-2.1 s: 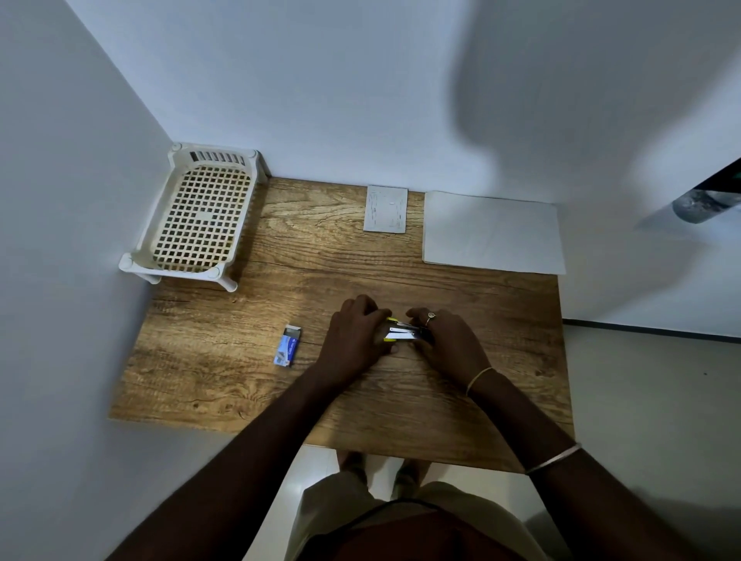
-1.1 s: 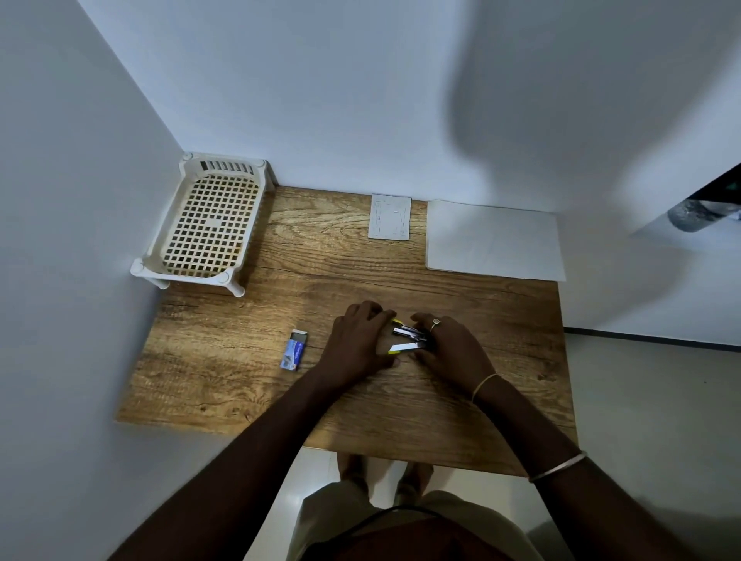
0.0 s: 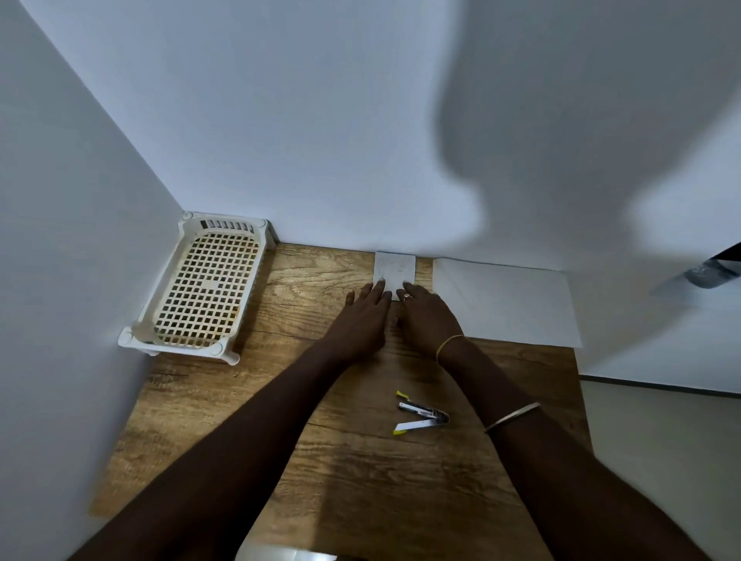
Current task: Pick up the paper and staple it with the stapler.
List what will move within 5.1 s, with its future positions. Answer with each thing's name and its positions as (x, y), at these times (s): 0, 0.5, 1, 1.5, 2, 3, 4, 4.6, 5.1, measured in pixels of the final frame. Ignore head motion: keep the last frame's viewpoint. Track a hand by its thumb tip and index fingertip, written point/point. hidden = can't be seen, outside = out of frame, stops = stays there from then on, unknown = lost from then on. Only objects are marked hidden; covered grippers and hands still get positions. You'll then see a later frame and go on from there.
yellow-tipped metal stapler: (419, 414) (419, 414) (419, 414) (419, 414) (419, 414) (419, 414) (419, 414) (405, 411) (441, 369)
small folded white paper: (395, 273) (394, 293) (391, 338) (391, 348) (392, 347) (402, 332) (428, 236) (413, 232) (409, 231)
left hand: (375, 324)/(385, 287) (379, 347)/(386, 311) (375, 392)/(382, 353) (366, 389)/(374, 350) (365, 369)/(363, 350) (380, 349)/(378, 335) (401, 279)/(401, 264) (390, 278)/(387, 262) (387, 280)/(387, 267)
right hand: (399, 319)/(400, 287) (399, 344)/(395, 313) (397, 395)/(392, 360) (412, 367)/(409, 345) (412, 364)/(410, 364) (422, 346)/(422, 351) (427, 369)/(434, 343) (408, 417)/(405, 395) (441, 359)/(426, 334)

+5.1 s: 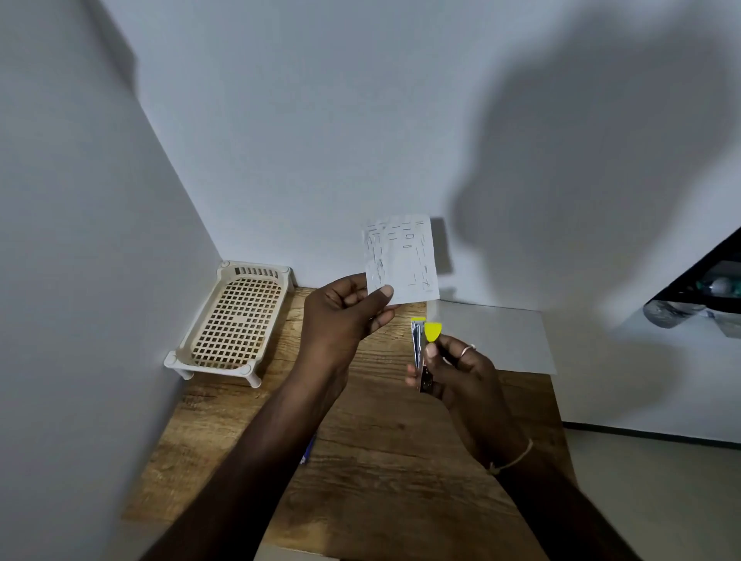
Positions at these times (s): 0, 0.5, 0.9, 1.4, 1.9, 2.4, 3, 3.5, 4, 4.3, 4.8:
yellow-tipped metal stapler: (425, 352) (426, 337) (435, 331) (435, 332) (435, 336) (434, 342) (442, 356) (435, 356) (428, 352) (428, 349) (422, 354)
small folded white paper: (401, 259) (402, 259) (416, 267) (420, 273) (420, 277) (421, 282) (427, 307) (423, 308) (413, 306) (410, 308) (402, 314)
left hand: (387, 292)/(387, 284) (388, 294)/(386, 281) (401, 303)/(398, 291) (405, 308)/(403, 294) (405, 312)/(403, 298) (406, 314)/(402, 306) (434, 325)/(397, 281) (422, 314)/(427, 312) (405, 309)/(411, 305) (412, 318)/(419, 316) (408, 322)/(416, 321)
right hand: (425, 348)/(415, 335) (431, 324)/(413, 320) (438, 318)/(417, 316) (437, 318)/(419, 315) (436, 320)/(421, 319) (434, 329)/(422, 323) (435, 346)/(432, 345) (429, 346)/(427, 347) (426, 350)/(439, 344) (429, 352)/(446, 347) (418, 360)/(428, 353)

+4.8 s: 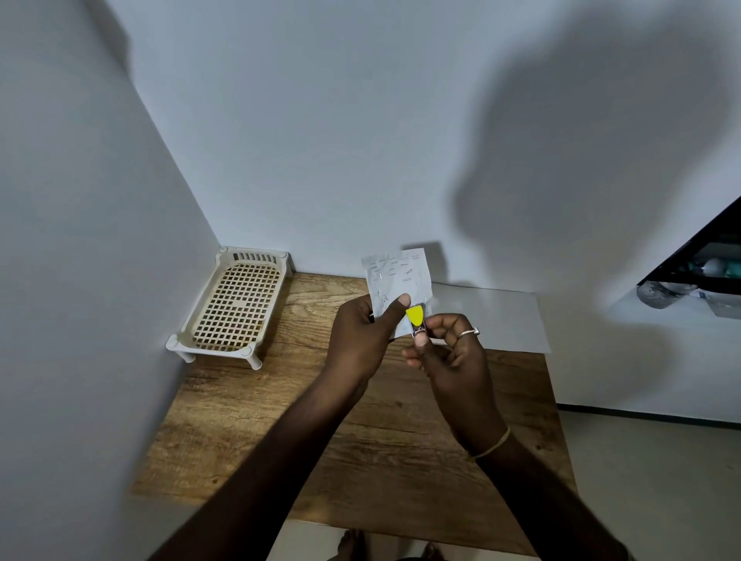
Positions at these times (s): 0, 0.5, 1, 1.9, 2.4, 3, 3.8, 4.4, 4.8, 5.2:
yellow-tipped metal stapler: (418, 327) (431, 329) (436, 330) (421, 372) (410, 397) (411, 399) (413, 389) stops
small folded white paper: (398, 290) (394, 291) (389, 295) (384, 313) (386, 322) (388, 321) (394, 321) (394, 324) (389, 334) (388, 336)
left hand: (405, 298)/(412, 297) (413, 314)/(409, 303) (405, 313)/(407, 305) (396, 332)/(392, 322) (396, 340)/(392, 326) (397, 340)/(393, 326) (404, 338)/(400, 322) (385, 335)/(372, 328) (383, 345)/(369, 338) (381, 347)/(369, 340)
right hand: (414, 334)/(424, 328) (416, 328)/(428, 328) (419, 330)/(430, 332) (413, 384)/(422, 367) (413, 412)/(409, 380) (409, 419)/(411, 376) (417, 331)/(422, 324) (410, 333)/(417, 332) (404, 340)/(409, 339) (401, 342)/(408, 342)

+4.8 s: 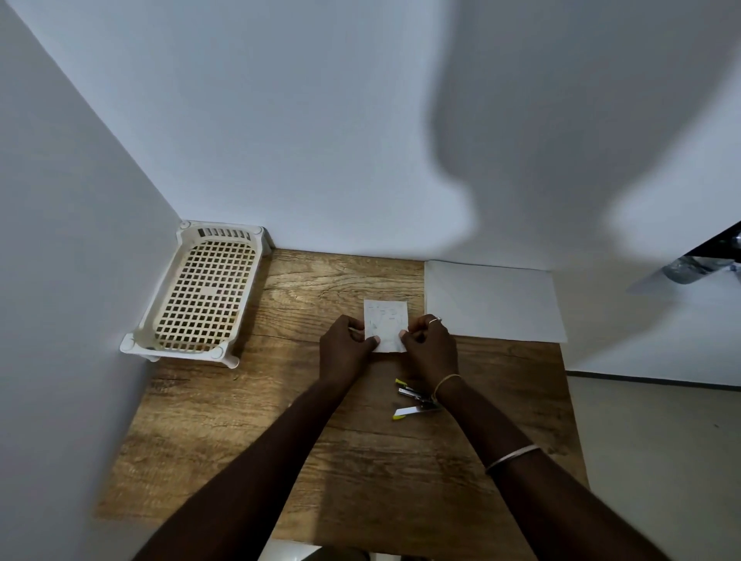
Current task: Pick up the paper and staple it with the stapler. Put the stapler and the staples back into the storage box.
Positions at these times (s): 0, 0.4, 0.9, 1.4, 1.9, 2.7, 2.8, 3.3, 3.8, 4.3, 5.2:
small folded white paper: (386, 325) (384, 327) (385, 326) (385, 324) (386, 313) (390, 275) stops
left hand: (379, 340)/(362, 332) (376, 340)/(362, 333) (376, 334)/(362, 328) (376, 375)/(377, 346) (377, 365)/(378, 333) (390, 326)/(384, 290) (390, 326)/(384, 290) (365, 332)/(377, 297) (327, 401)/(339, 380) (275, 444)/(274, 401) (287, 453)/(284, 406)
right hand: (402, 333)/(408, 331) (399, 334)/(407, 334) (403, 329)/(415, 323) (387, 359)/(390, 342) (385, 354)/(391, 333) (390, 304)/(394, 289) (390, 304)/(394, 290) (413, 317)/(400, 295) (382, 398)/(372, 381) (311, 413)/(309, 404) (304, 421)/(302, 414)

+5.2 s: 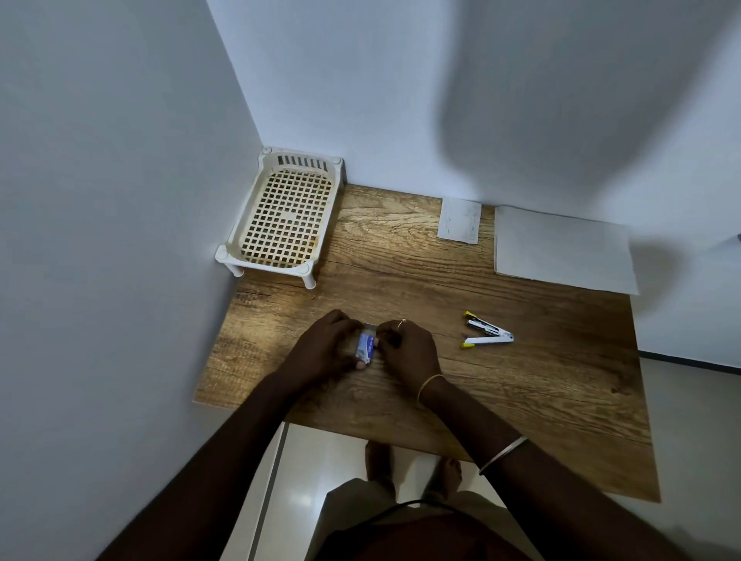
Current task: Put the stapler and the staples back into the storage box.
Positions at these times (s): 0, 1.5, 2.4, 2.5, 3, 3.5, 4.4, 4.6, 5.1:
yellow-tipped metal stapler: (486, 331) (486, 331) (486, 331) (486, 331) (486, 331) (484, 330) (394, 261) (347, 227) (290, 176)
small blue staple box: (366, 346) (368, 351) (374, 346) (376, 350) (435, 337) (491, 333) (407, 265) (364, 229) (305, 181)
left hand: (366, 364)/(360, 325) (367, 366)/(366, 328) (374, 369)/(368, 338) (374, 368)/(367, 343) (429, 370)/(414, 340) (474, 350)/(486, 298) (386, 271)/(396, 233) (337, 240)/(348, 202) (286, 187)/(300, 161)
right hand: (380, 339)/(377, 333) (376, 336)/(377, 336) (373, 352)/(375, 343) (371, 354)/(379, 348) (429, 343)/(434, 327) (495, 336)/(490, 325) (407, 270)/(404, 254) (364, 236)/(367, 227) (309, 187)/(309, 180)

